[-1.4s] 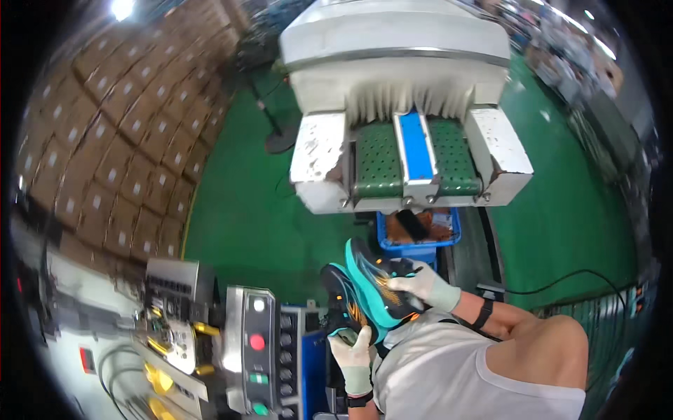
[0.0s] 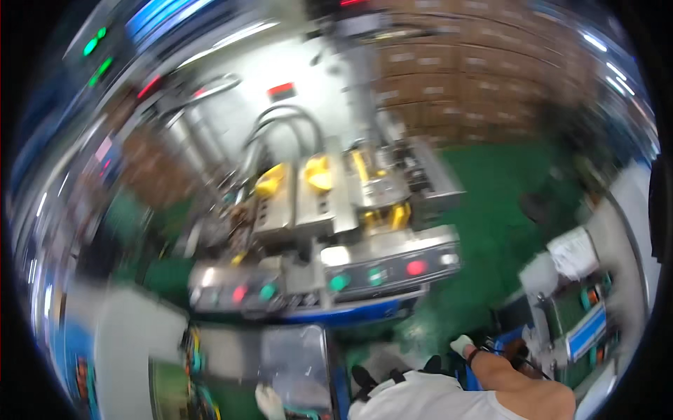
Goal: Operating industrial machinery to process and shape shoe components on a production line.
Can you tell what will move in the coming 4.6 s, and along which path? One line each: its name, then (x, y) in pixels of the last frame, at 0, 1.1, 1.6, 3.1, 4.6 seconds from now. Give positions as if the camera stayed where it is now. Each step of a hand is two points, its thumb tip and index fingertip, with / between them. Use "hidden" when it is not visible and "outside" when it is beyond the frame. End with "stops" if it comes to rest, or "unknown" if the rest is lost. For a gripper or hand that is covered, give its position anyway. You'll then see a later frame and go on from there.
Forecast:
black, teal and yellow sneaker: hidden hidden (260, 314) (242, 211) (247, 199)
black, teal and yellow sneaker: hidden (266, 208) (266, 208) (223, 318) (293, 395)
left hand: (275, 376)/(276, 371) (224, 390)/(220, 385) (245, 311)/(243, 291) (218, 327)/(208, 327) (309, 408)/(299, 416)
right hand: (450, 344)/(456, 345) (303, 351)/(305, 339) (272, 331)/(272, 319) (249, 216)/(251, 217) (316, 303)/(294, 286)

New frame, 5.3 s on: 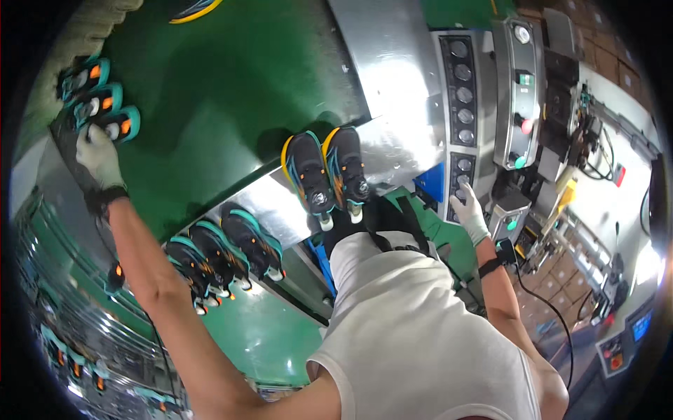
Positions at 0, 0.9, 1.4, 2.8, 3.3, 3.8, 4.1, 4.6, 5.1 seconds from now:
black, teal and yellow sneaker: (348, 170) (348, 170) (348, 170) (348, 170) (348, 170) (352, 173) (335, 160) (358, 151) (471, 218)
black, teal and yellow sneaker: (111, 126) (564, 247) (529, 312) (553, 223) (546, 220) (578, 264) stops
black, teal and yellow sneaker: (576, 252) (576, 252) (576, 252) (455, 184) (375, 155) (382, 153) (382, 153) (392, 145) (471, 234)
left hand: (97, 123)/(84, 127) (517, 224)/(522, 219) (565, 271)/(571, 266) (442, 190)/(430, 168) (369, 180)/(352, 166) (356, 201)/(324, 188) (349, 184)/(324, 170) (364, 177)/(344, 158) (458, 234)/(452, 221)
right hand: (450, 199)/(460, 184) (496, 230)/(519, 214) (504, 296)/(504, 276) (536, 197)/(529, 201) (532, 202)/(527, 205) (510, 211)/(529, 208) (471, 196)/(500, 186) (390, 169)/(402, 157) (464, 256)/(462, 251)

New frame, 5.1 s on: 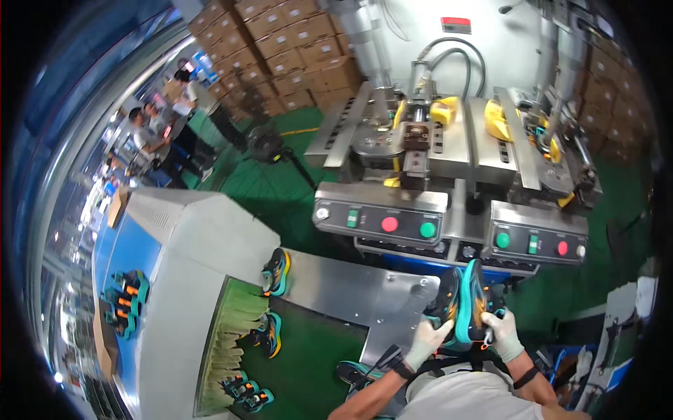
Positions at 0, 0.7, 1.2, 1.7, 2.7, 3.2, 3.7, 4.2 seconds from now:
black, teal and yellow sneaker: (387, 113) (387, 113) (387, 113) (387, 113) (387, 113) (387, 113) (387, 113) (393, 144)
black, teal and yellow sneaker: (447, 304) (624, 337) hidden hidden hidden hidden hidden hidden
black, teal and yellow sneaker: (270, 334) (270, 334) (270, 334) (270, 334) (274, 324) (340, 338) (437, 262) (517, 202)
left hand: (450, 322)/(446, 319) (615, 342)/(621, 331) unknown

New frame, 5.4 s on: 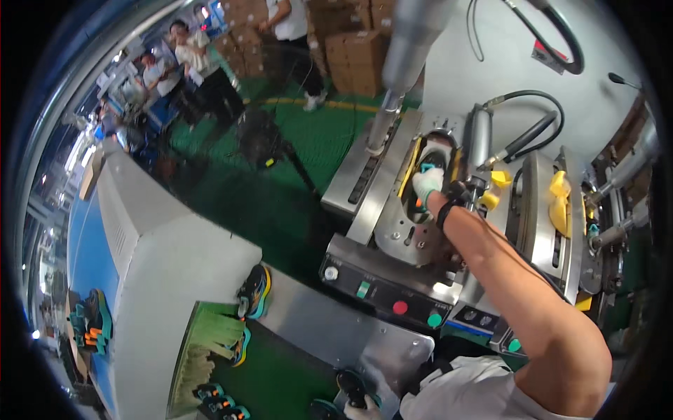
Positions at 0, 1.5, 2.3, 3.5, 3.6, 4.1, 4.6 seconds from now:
black, teal and yellow sneaker: (354, 388) (371, 382) (359, 386) (426, 411) (426, 411) (426, 411) (402, 407)
black, teal and yellow sneaker: (592, 231) (592, 231) (592, 231) (592, 231) (592, 231) (560, 250) (469, 357)
black, teal and yellow sneaker: (429, 178) (434, 155) stops
black, teal and yellow sneaker: (233, 414) (233, 414) outside (577, 350) (580, 351) (583, 345) (557, 243)
left hand: (364, 393)/(352, 394) outside/(337, 411) outside (559, 286)/(560, 266) (560, 265)/(551, 247) (549, 243)/(545, 239) (439, 374)/(433, 367)
right hand: (421, 173)/(429, 173) (392, 388)/(396, 360) (365, 407)/(367, 380) (572, 362)/(564, 345) (572, 365)/(568, 348) (569, 362)/(572, 347) (551, 239)/(552, 243)

